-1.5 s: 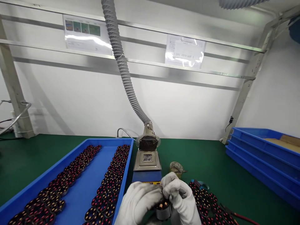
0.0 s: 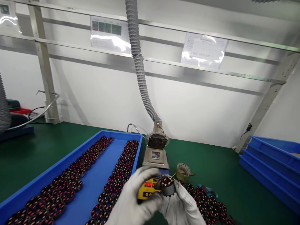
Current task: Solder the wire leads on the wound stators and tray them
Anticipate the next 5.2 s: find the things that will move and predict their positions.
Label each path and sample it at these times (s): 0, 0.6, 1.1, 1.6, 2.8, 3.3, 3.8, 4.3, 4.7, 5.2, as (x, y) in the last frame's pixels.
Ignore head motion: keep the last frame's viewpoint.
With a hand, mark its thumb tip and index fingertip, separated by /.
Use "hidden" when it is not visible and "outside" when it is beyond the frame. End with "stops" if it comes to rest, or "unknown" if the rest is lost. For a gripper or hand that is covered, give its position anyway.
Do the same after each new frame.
stator with copper windings: (167, 186) (161, 187) (167, 187) (168, 189) (173, 194) (170, 198) (175, 195) (167, 196) (161, 197) (157, 201)
left hand: (156, 195)/(160, 175) (158, 187)/(157, 176) (161, 205)/(164, 172) (161, 194)/(165, 179) (162, 217)/(156, 170) (163, 211)/(167, 192) (150, 194)/(148, 175) (144, 179)/(148, 175) (157, 182)/(152, 178) (159, 183)/(156, 176)
right hand: (176, 181)/(164, 177) (166, 187)/(162, 177) (177, 180)/(166, 177) (170, 181)/(160, 176) (181, 192)/(165, 180) (178, 190)/(166, 183) (172, 203)/(179, 182) unknown

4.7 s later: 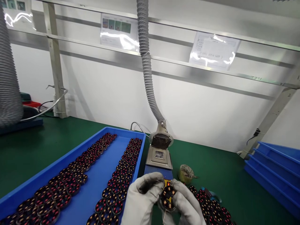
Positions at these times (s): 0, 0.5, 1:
stator with copper windings: (168, 198) (164, 201) (161, 199)
left hand: (165, 182)/(158, 177) (167, 183)/(162, 176) (158, 177)/(156, 172)
right hand: (171, 204)/(177, 197) (166, 209)/(170, 198) (164, 203)/(170, 196)

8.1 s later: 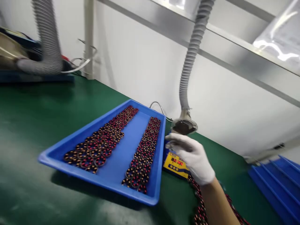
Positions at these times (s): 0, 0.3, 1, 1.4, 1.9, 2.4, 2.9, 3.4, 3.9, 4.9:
stator with red windings: hidden hidden (237, 178) (234, 178) (236, 182) (225, 176) (220, 176) (223, 177) (227, 177) (227, 178)
right hand: (172, 147)/(169, 138) (270, 200)/(271, 182) (254, 179)/(235, 170) (249, 184)/(230, 170) (250, 194)/(237, 179) (241, 181)/(228, 166) (230, 180)/(211, 165) (230, 179)/(216, 166) (235, 179)/(215, 170) (220, 182)/(238, 177)

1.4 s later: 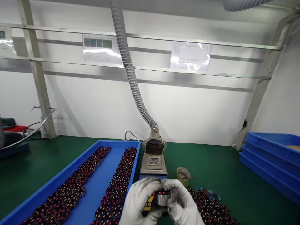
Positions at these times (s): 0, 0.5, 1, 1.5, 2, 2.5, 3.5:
stator with red windings: (163, 196) (161, 201) (162, 197) (159, 199) (157, 200) (164, 197) (162, 199)
left hand: (162, 208)/(161, 186) (160, 209)/(159, 192) (152, 203)/(157, 194) (138, 189)/(144, 192) (144, 193)/(145, 188) (157, 215)/(153, 183) (151, 195)/(150, 178)
right hand: (169, 198)/(164, 187) (165, 213)/(163, 196) (172, 195)/(167, 181) (165, 200)/(155, 188) (159, 201)/(155, 188) (171, 195)/(157, 193) (159, 207)/(169, 192)

